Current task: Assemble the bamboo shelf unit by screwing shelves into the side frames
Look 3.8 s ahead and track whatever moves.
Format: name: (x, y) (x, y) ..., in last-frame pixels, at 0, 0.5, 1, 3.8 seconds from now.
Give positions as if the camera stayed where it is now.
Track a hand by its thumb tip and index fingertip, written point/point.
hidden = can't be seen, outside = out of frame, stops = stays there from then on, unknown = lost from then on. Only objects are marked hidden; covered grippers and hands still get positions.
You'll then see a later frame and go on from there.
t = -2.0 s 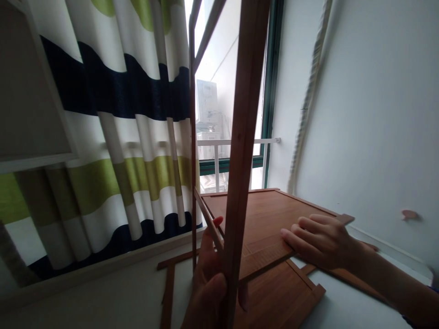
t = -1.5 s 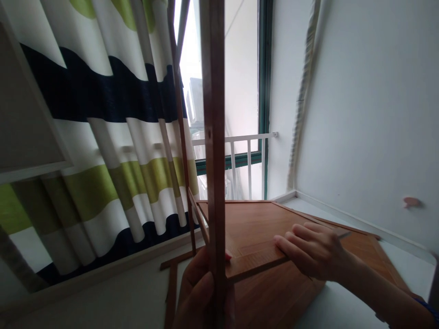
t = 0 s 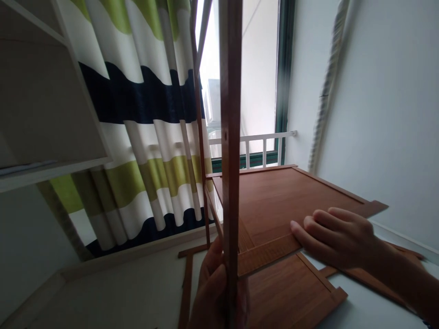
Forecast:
bamboo ladder-style side frame: (223, 164) (221, 162) (222, 159) (236, 155)
bamboo shelf panel: (285, 208) (288, 205) (290, 208) (215, 192)
left hand: (224, 261)/(232, 259) (205, 268)/(194, 242) (221, 222)/(239, 202) (239, 212)/(229, 216)
right hand: (300, 233)/(293, 229) (303, 230)/(293, 228) (306, 232)/(294, 231) (199, 260)/(181, 274)

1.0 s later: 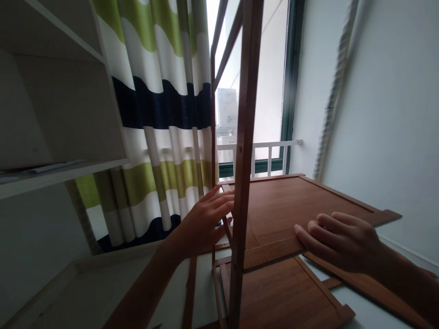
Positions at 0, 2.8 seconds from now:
bamboo ladder-style side frame: (235, 164) (247, 161)
bamboo shelf panel: (295, 212) (226, 194)
left hand: (230, 222)/(248, 204) (247, 213)/(238, 217)
right hand: (310, 235)/(298, 233) (214, 251)/(198, 263)

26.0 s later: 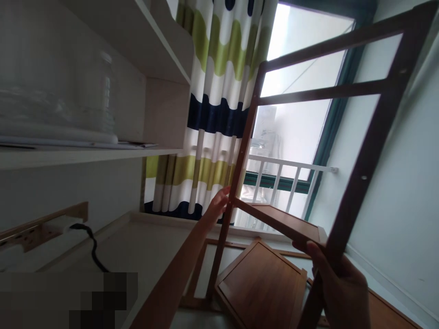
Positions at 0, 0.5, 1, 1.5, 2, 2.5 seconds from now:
bamboo ladder-style side frame: (295, 174) (292, 186) (304, 187) (292, 187) (289, 180) (292, 180)
bamboo shelf panel: (285, 222) (290, 220) (291, 215) (279, 222) (277, 213) (279, 214)
left hand: (227, 196)/(232, 188) (236, 190)/(250, 207) (245, 204)/(249, 217) (244, 221)/(245, 228) (244, 208)/(247, 217) (241, 208)/(246, 219)
right hand: (306, 246)/(306, 245) (320, 246)/(315, 248) (352, 247)/(346, 252) (329, 236)/(324, 240) (319, 224)/(314, 228) (325, 234)/(348, 220)

